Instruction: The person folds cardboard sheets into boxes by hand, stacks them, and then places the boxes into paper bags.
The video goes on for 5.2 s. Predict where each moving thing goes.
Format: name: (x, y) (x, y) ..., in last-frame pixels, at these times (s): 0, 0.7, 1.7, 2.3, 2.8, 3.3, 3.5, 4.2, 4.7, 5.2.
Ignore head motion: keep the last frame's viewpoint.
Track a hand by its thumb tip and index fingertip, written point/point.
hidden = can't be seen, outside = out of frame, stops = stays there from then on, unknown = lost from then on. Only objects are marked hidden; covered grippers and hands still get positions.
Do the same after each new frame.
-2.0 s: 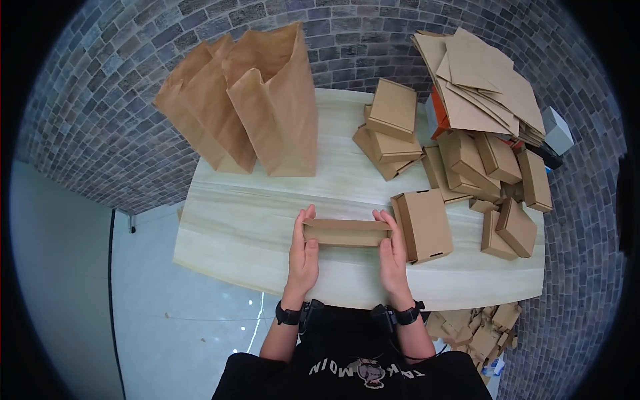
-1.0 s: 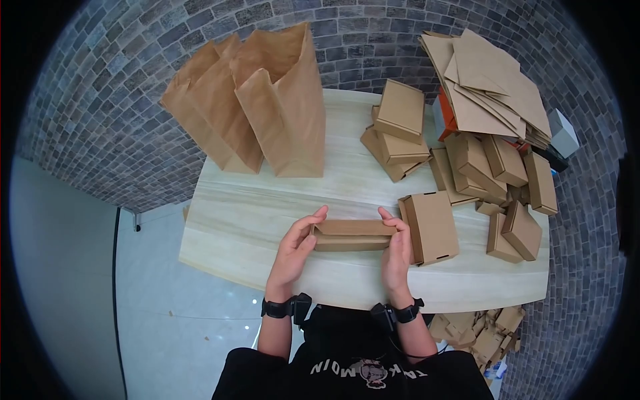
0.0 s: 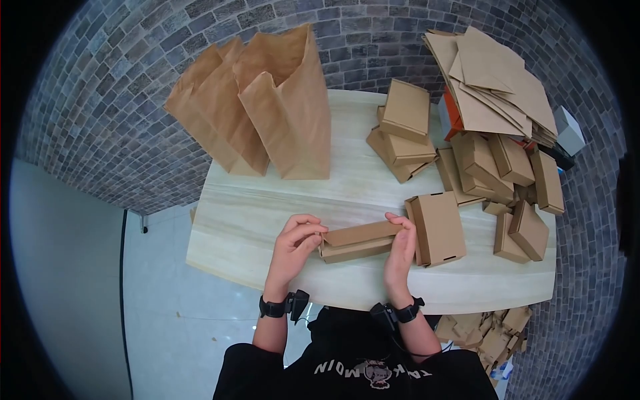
brown cardboard box: (360, 242) (362, 241) (361, 241) (360, 241) (366, 255) (368, 256) (374, 258) (367, 252) (391, 252) (353, 229)
left hand: (317, 237)/(325, 230) (320, 244)/(323, 230) (321, 253)/(328, 229) (328, 255)/(331, 248) (338, 259)/(332, 234) (337, 272)/(327, 243) (345, 275)/(328, 238) (337, 260)/(324, 239) (371, 268)/(348, 219) (337, 237)/(315, 198)
right hand: (404, 229)/(393, 220) (374, 237)/(393, 219) (376, 236)/(394, 219) (396, 233)/(395, 219) (402, 255)/(400, 227) (406, 269)/(414, 242) (402, 271)/(414, 241) (396, 272)/(411, 241) (411, 279)/(430, 245) (435, 255)/(464, 232)

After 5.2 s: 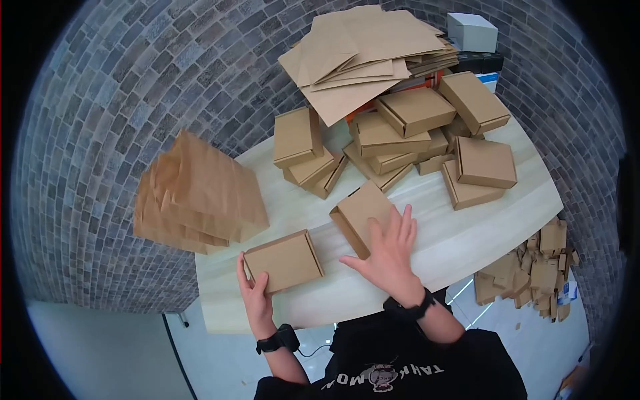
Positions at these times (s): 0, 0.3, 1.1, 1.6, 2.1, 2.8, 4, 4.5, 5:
brown cardboard box: (283, 262) (284, 271) (349, 245) (350, 249) (349, 249) (392, 228) (411, 219) stops
brown cardboard box: (364, 215) (364, 220) (348, 267) (348, 274) hidden hidden (398, 244) stops
brown paper bag: (325, 50) (325, 50) (325, 50) (325, 50) (325, 50) (327, 40) (269, 291) (259, 317) (248, 317)
left hand: (268, 274)/(245, 253) (266, 281)/(244, 261) (322, 242)/(316, 231) (324, 242)/(316, 235) (319, 245)/(320, 241) (355, 46)/(333, 39) (213, 333)/(216, 319) (204, 342)/(206, 322) (188, 350)/(180, 342)
right hand: (358, 253)/(373, 220) (366, 252)/(371, 221) (374, 274)/(375, 224) (369, 297)/(375, 228) (369, 279)/(376, 230) (400, 263)/(425, 220) (306, 282)/(303, 273) (305, 298)/(306, 300) (256, 327)/(253, 313)

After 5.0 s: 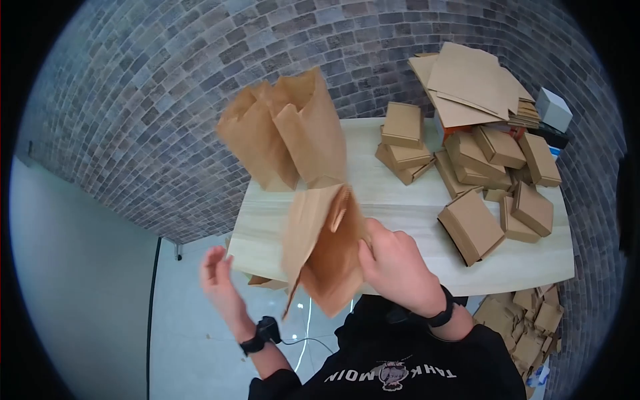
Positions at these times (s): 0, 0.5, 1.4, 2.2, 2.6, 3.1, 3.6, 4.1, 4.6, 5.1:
brown cardboard box: (473, 225) (473, 225) (473, 225) (474, 222) (473, 232) (483, 252) (498, 269) (589, 211) (426, 94) (429, 177)
brown cardboard box: (460, 241) (460, 241) hidden (460, 237) (458, 247) (473, 272) (487, 297) (557, 286) (395, 151) (406, 205)
brown paper bag: (325, 248) (266, 270) (368, 230) (396, 183) (396, 183) (396, 183) (396, 183) (396, 183) (397, 208) (398, 191)
left hand: (227, 262)/(222, 250) (257, 305)/(257, 288) (340, 310)/(363, 231) (371, 333)/(379, 321) (445, 268)/(444, 254) (445, 253)/(445, 248) (484, 295)/(473, 258) (570, 311)/(610, 210) (396, 100)/(377, 27) (431, 175)/(411, 122)
right hand: (362, 246)/(362, 233) (255, 349)/(241, 322) (445, 226)/(438, 198) (471, 256)/(493, 226) (472, 266)/(493, 237) (479, 288)/(500, 253) (489, 314)/(509, 276) (558, 333)/(570, 220) (436, 139)/(428, 116) (443, 122)/(445, 124)

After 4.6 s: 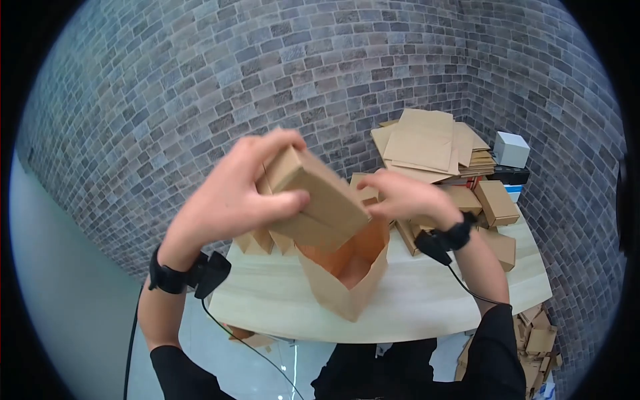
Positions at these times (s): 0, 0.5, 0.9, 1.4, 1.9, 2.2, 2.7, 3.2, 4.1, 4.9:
brown cardboard box: (325, 190) (356, 239) (348, 239) (348, 239) (348, 239) (348, 239) (348, 239) (348, 239) (348, 239) hidden
brown cardboard box: (308, 226) (339, 261) (330, 247) (330, 247) (330, 247) (330, 247) (330, 247) (330, 247) (330, 247) hidden
brown paper bag: (345, 265) (351, 252) (348, 231) (314, 275) (317, 252) (310, 251) (307, 256) (312, 255) (321, 218) (335, 202)
brown cardboard box: (365, 190) (365, 190) (365, 190) (365, 190) (365, 190) (365, 190) (365, 193) (389, 228) (393, 235) (398, 233)
brown cardboard box: (372, 218) (372, 218) (372, 218) (372, 218) (372, 218) (372, 218) (363, 221) (388, 263) (401, 271) (406, 268)
brown cardboard box: hidden hidden hidden (373, 225) (373, 225) (373, 225) (368, 230) (395, 274) (402, 284) (408, 282)
left hand: (302, 198)/(301, 144) (357, 238)/(348, 198) (346, 292)/(342, 273) (319, 297)/(315, 292) (334, 290)/(328, 269) (309, 298)/(300, 283) (293, 307)/(291, 294) (303, 314)/(275, 293) (344, 271)/(342, 268) (371, 258)/(369, 252)
right hand: (369, 209)/(365, 190) (383, 192)/(387, 192) (381, 191)/(389, 197) (363, 289)/(378, 270) (367, 244)/(389, 219) (357, 234)/(377, 202) (363, 239)/(380, 212) (386, 283)/(409, 256) (392, 289)/(427, 266) (394, 289)/(427, 268)

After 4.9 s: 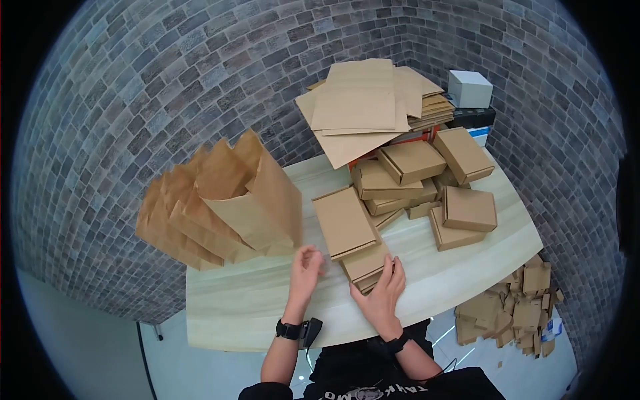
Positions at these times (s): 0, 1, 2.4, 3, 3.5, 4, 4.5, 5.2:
brown cardboard box: (345, 222) (356, 241) (364, 247) stops
brown cardboard box: (365, 260) (369, 271) (375, 278) stops
brown cardboard box: (368, 283) (370, 284) (369, 287) (361, 272) stops
brown paper bag: (355, 96) (355, 96) (372, 90) (247, 36) (161, 256) (196, 305) (198, 349) (204, 364)
left hand: (322, 255)/(319, 246) (334, 220)/(331, 217) (377, 129)/(393, 79) unknown
right hand: (357, 285)/(390, 256) (360, 284)/(399, 248) (364, 289)/(405, 254) (438, 241)/(449, 200) (280, 310)/(250, 276) (230, 308)/(225, 296) (197, 363)/(210, 364) outside

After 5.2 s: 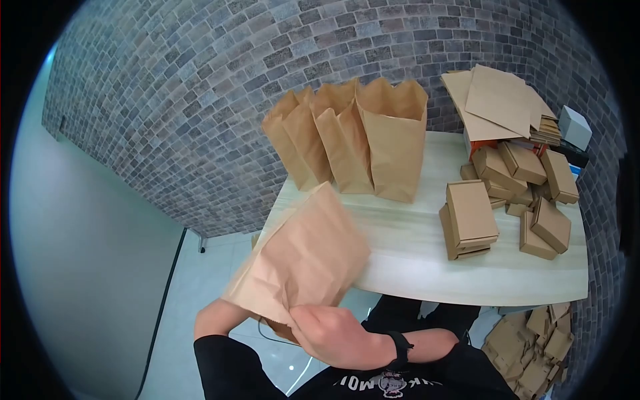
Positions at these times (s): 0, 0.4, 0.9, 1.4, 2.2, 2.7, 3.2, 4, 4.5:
brown cardboard box: (471, 212) (471, 212) (471, 212) (471, 211) (493, 168) (360, 128) (360, 174) (403, 225) (403, 225)
brown cardboard box: (475, 245) (475, 245) (475, 245) (475, 245) (475, 245) (475, 245) (475, 245) (473, 211) (460, 156)
brown paper bag: (302, 260) (323, 246) (394, 208) (388, 198) (404, 208) (399, 215) (398, 213) (395, 221) (395, 221)
left hand: (337, 275)/(344, 260) (357, 274)/(372, 254) (357, 286)/(367, 267) (380, 240)/(379, 232) (460, 120)/(448, 97) (323, 129)/(324, 88) (342, 169)/(339, 144) (360, 219)/(374, 181) (430, 108)/(410, 68)
right hand: (296, 322)/(305, 321) (365, 254)/(373, 210) (445, 190)/(448, 164) (456, 241)/(490, 217) (470, 224)/(538, 205) (412, 254)/(406, 193) (448, 221)/(445, 210) (463, 243)/(491, 219) (456, 220)/(521, 193)

